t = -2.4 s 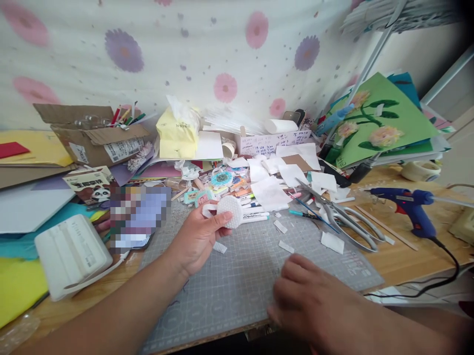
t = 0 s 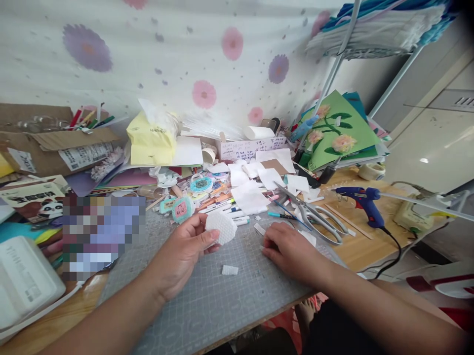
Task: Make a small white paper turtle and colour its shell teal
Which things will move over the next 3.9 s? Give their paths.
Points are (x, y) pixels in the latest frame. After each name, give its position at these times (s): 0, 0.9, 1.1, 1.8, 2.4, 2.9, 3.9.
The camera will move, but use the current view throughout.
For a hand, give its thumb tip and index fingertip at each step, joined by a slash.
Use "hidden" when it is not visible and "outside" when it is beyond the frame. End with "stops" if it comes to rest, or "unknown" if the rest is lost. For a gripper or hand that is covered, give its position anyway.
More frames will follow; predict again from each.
round white paper turtle body: (221, 228) (212, 220) (214, 221) (211, 219) stops
blue hot glue gun: (362, 198) (362, 198) (362, 198) (369, 193) (293, 228) (288, 234) (310, 247)
left hand: (221, 228)/(220, 220) (213, 224)/(208, 222) (214, 224)/(208, 221) (211, 226)/(203, 219) (211, 223)/(214, 223) (211, 227)/(218, 222) (208, 222)/(210, 219)
right hand: (267, 249)/(268, 251) (264, 258)/(250, 259) (297, 242)/(284, 239) (365, 198)/(366, 201) (278, 247)/(271, 242) (268, 250)/(269, 250) (288, 253)/(285, 249)

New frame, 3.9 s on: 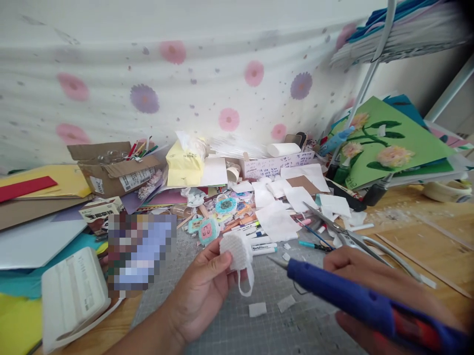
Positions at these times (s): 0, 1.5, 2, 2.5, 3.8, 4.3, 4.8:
round white paper turtle body: (236, 250) (243, 288) (250, 276) (243, 267) (248, 266) (246, 264) (242, 264)
blue hot glue gun: (367, 308) hidden hidden (419, 272) stops
thin blue paintbrush: hidden hidden hidden hidden (400, 217) (288, 278) (307, 277)
left hand: (234, 252)/(236, 247) (244, 289)/(249, 290) (251, 278)/(247, 274) (246, 263)/(238, 254) (249, 266)/(245, 256) (247, 264)/(245, 256) (244, 264)/(243, 258)

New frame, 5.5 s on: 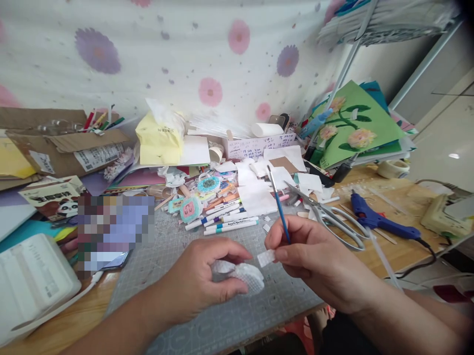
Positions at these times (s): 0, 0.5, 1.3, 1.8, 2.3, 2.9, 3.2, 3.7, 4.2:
round white paper turtle body: (247, 278) (250, 286) (246, 267) (245, 268) (245, 275) (238, 276) (239, 278) (229, 285) (222, 262)
thin blue paintbrush: (281, 210) (263, 227) (344, 234) (329, 265) (318, 264) (311, 259) (306, 257) (322, 335) (347, 324)
small white paper strip: (266, 257) (259, 281) (253, 255) (252, 250) (254, 256) (252, 258) (253, 260) (246, 259) (240, 272)
left hand: (248, 284)/(252, 264) (252, 300)/(253, 281) (247, 279)/(245, 264) (246, 278)/(244, 263) (248, 276)/(243, 261) (249, 266)/(241, 259) (250, 264)/(242, 260) (243, 267)/(237, 261) (234, 243)/(228, 240)
right hand: (273, 254)/(277, 247) (267, 280)/(270, 273) (317, 243)/(301, 238) (282, 270)/(282, 268) (275, 270)/(278, 265) (264, 266)/(269, 267) (264, 263)/(267, 265) (272, 299)/(251, 303) (299, 305)/(279, 304)

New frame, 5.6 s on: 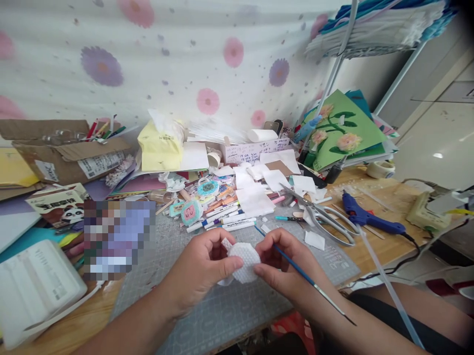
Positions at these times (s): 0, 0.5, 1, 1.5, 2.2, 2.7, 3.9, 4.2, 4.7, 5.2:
round white paper turtle body: (244, 262) (233, 248) (222, 237) (223, 237) (238, 261) (243, 264) (237, 257) (236, 256) (234, 255) (235, 262)
thin blue paintbrush: (302, 273) (335, 223) (286, 257) (284, 248) (325, 250) (324, 248) (349, 259) (348, 272) (339, 274) (330, 270)
small white paper strip: (266, 229) (266, 229) (266, 230) (267, 230) (265, 253) (268, 258) (248, 249) (247, 248) (251, 241) (247, 241)
left hand: (245, 258)/(235, 249) (237, 255)/(230, 241) (229, 239)/(224, 229) (229, 232)/(225, 229) (244, 274)/(237, 259) (251, 278)/(244, 263) (246, 268)/(237, 254) (247, 268)/(237, 254) (245, 265)/(237, 253) (247, 263)/(240, 253)
right hand: (255, 269)/(264, 256) (299, 214)/(292, 215) (274, 246)/(265, 244) (274, 234)/(271, 239) (272, 254)/(276, 243) (270, 245)/(277, 243) (309, 229)/(283, 215) (295, 267)/(297, 265) (280, 264)/(280, 268) (279, 266)/(277, 277)

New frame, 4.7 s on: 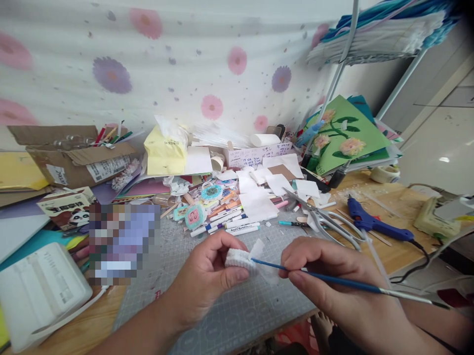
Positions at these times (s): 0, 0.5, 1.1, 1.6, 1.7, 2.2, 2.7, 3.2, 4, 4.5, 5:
round white paper turtle body: (240, 261) (241, 268) (236, 268) (213, 254) (223, 258) (237, 274) (229, 259) (241, 251) (247, 268) (230, 241) (231, 241)
thin blue paintbrush: hidden (336, 276) (319, 278) hidden hidden (295, 254) (320, 256) (297, 260) (307, 258) (275, 276) (273, 277)
small white paper strip: hidden hidden (237, 301) (217, 281) hidden hidden hidden hidden hidden hidden hidden
small white paper strip: (257, 248) (254, 247) (250, 246) (236, 239) (234, 238) (252, 257) hidden hidden hidden hidden hidden
left hand: (252, 272)/(243, 259) (253, 269)/(246, 259) (247, 258)/(241, 250) (231, 239)/(225, 243) (234, 242)/(226, 242) (250, 270)/(243, 263) (242, 249)/(233, 249) (244, 253)/(233, 244) (251, 266)/(251, 251) (236, 238)/(233, 228) (235, 240)/(229, 232)
right hand: (287, 272)/(287, 275) (285, 273)/(284, 284) (276, 272)/(273, 278) (292, 297)/(272, 301) (296, 278)/(286, 279) (261, 248)/(256, 253) (268, 243)/(269, 248) (252, 265)/(260, 260) (261, 258)/(268, 258) (290, 261)/(279, 257) (252, 277)/(248, 279)

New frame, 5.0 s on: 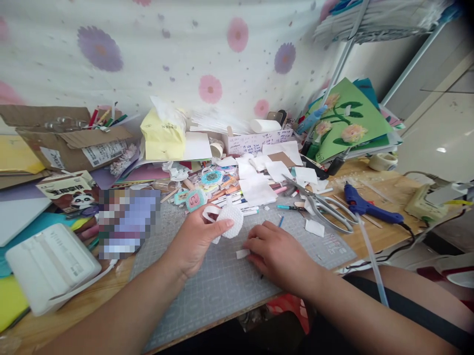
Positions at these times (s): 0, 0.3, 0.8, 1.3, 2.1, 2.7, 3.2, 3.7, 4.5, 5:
round white paper turtle body: (230, 221) (228, 222) (243, 234) (242, 231) (230, 220) (235, 232) (233, 228) (232, 225) (235, 224) (237, 224)
blue hot glue gun: (364, 205) (364, 205) (364, 205) (364, 205) (364, 205) (364, 205) (364, 205) (364, 205) (372, 209) (379, 212)
small white paper rectangle: (242, 253) (247, 241) (256, 227) (250, 237) (258, 225) (265, 229) (265, 233) stops
left hand: (235, 219)/(228, 213) (234, 220)/(219, 199) (245, 238)/(245, 244) (244, 233)/(241, 241) (231, 227)/(230, 214) (240, 231)/(237, 212) (239, 225)/(233, 220) (236, 220)/(231, 216) (237, 221)/(232, 216) (238, 228)/(235, 221)
right hand: (250, 253)/(247, 255) (255, 243)/(253, 250) (260, 231)/(264, 235) (261, 237)/(257, 240) (260, 226)/(263, 236) (272, 225)/(267, 230) (296, 216)/(290, 219) (288, 213)/(275, 213) unknown

